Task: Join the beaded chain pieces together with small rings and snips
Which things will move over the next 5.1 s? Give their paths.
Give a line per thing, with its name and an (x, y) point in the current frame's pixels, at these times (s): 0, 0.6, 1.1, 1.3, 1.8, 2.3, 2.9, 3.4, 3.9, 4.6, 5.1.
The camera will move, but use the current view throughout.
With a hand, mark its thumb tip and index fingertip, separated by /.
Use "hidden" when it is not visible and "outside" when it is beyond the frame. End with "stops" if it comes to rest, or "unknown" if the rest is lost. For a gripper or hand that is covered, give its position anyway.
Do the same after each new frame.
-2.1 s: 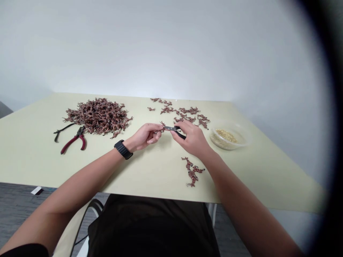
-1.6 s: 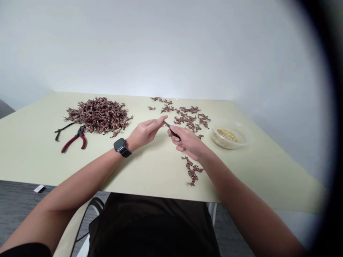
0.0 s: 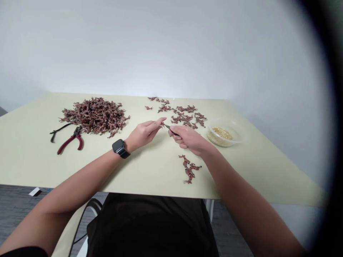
black-handled pliers: (171, 131) (176, 129) (176, 129) (176, 129) (176, 129) (177, 126) (174, 130) (174, 129) (178, 127) (175, 129) (172, 131)
left hand: (163, 130)/(166, 119) (163, 126)/(165, 129) (163, 127)/(166, 129) (163, 127)/(165, 129) (165, 128)/(168, 129) (161, 126)/(165, 125) (160, 127)/(163, 128) (161, 127)/(162, 128) (162, 125)/(166, 123) (162, 127)/(165, 127) (162, 130)/(165, 119)
right hand: (171, 126)/(172, 137) (173, 129)/(174, 129) (173, 130)/(173, 129) (173, 130)/(173, 129) (172, 129)/(175, 134) (173, 126)/(174, 129) (171, 130)/(172, 131) (170, 129)/(172, 131) (172, 126)/(174, 131) (171, 129)/(173, 132) (170, 126)/(172, 136)

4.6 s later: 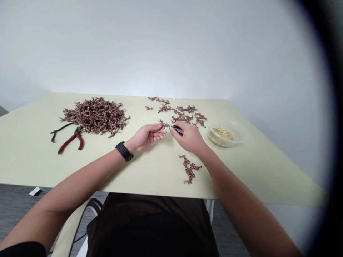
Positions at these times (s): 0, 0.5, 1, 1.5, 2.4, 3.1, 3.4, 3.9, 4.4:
black-handled pliers: (175, 128) (172, 131) (177, 126) (176, 128) (171, 129) (172, 128) (172, 128) (173, 127) (168, 125)
reddish-brown beaded chain piece: (162, 124) (163, 123) (162, 122) (162, 124) (157, 122) (160, 124) (160, 125) (163, 125) (160, 117)
left hand: (162, 126)/(165, 126) (162, 129)/(165, 119) (164, 125)/(167, 122) (163, 125)/(166, 127) (163, 125)/(154, 128) (166, 127)/(158, 131) (166, 128)/(159, 133) (162, 123)/(166, 124) (162, 124)/(163, 119)
right hand: (171, 128)/(173, 132) (170, 125)/(172, 136) (172, 125)/(173, 129) (171, 127)/(174, 131) (168, 129)/(170, 130) (170, 129)/(170, 125) (170, 129)/(170, 125) (169, 127)/(171, 129) (170, 124)/(169, 132)

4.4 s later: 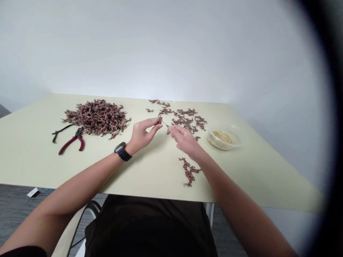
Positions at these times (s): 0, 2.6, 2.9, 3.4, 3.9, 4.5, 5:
black-handled pliers: (169, 128) (167, 141) (170, 143) stops
reddish-brown beaded chain piece: (160, 119) (204, 156) stops
reddish-brown beaded chain piece: hidden hidden hidden hidden (159, 120) (155, 133) (156, 129)
left hand: (162, 126)/(164, 121) (135, 111)/(136, 109) (165, 112)/(163, 110) (169, 108)/(168, 109) (163, 109)/(160, 117) (167, 134)/(167, 133) (166, 132)/(167, 130)
right hand: (171, 127)/(169, 134) (163, 143)/(164, 135) (205, 117)/(200, 117) (214, 133)/(211, 133) (215, 125)/(215, 128) (169, 132)/(169, 133) (170, 131)/(171, 133)

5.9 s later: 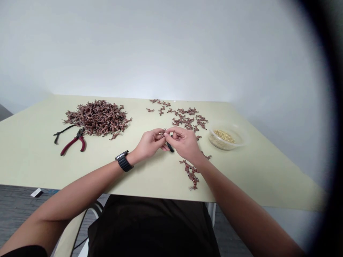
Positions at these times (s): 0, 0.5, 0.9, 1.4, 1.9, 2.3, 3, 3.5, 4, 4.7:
left hand: (171, 137)/(169, 138) (168, 139)/(167, 140) (162, 139)/(164, 134) (168, 142)/(168, 143) (167, 138)/(166, 139) (165, 136)/(165, 140) (165, 135)/(166, 137) (171, 136)/(169, 139) (170, 136)/(168, 139) (168, 135)/(167, 141)
right hand: (167, 135)/(166, 136) (166, 137)/(165, 139) (164, 136)/(165, 138) (167, 138)/(166, 130) (167, 135)/(168, 134) (219, 129)/(217, 129) (217, 129)/(219, 129) (172, 132)/(172, 134) (168, 135)/(169, 138) (166, 136)/(168, 139)

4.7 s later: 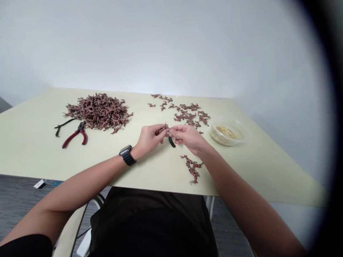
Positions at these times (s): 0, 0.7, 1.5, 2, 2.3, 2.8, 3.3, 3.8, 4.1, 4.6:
left hand: (169, 130)/(168, 136) (174, 131)/(176, 135) (173, 132)/(175, 137) (174, 131)/(178, 135) (173, 132)/(174, 137) (167, 136)/(171, 126) (171, 134)/(172, 140) (170, 136)/(171, 137) (172, 134)/(173, 141) (171, 136)/(173, 135)
right hand: (168, 131)/(169, 134) (171, 130)/(171, 133) (171, 129)/(170, 132) (172, 128)/(172, 130) (173, 129)/(171, 132) (169, 129)/(173, 134) (173, 131)/(175, 137) (169, 130)/(171, 136) (171, 133)/(175, 141) (170, 131)/(173, 137)

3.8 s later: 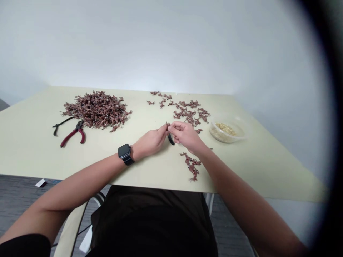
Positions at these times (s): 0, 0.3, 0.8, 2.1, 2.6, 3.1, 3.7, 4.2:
black-handled pliers: (171, 138) (171, 138) (171, 138) (171, 138) (171, 138) (171, 132) (171, 125) (168, 129)
left hand: (169, 133)/(170, 135) (171, 132)/(172, 139) (170, 134)/(172, 133) (171, 131)/(174, 136) (172, 134)/(174, 137) (167, 126)/(169, 128) (169, 129)/(164, 137) (170, 132)/(159, 142)
right hand: (168, 127)/(170, 133) (170, 130)/(174, 139) (168, 128)/(172, 134) (170, 129)/(175, 136) (170, 129)/(174, 138) (170, 136)/(178, 140) (184, 118)/(184, 129) (166, 140)/(171, 125)

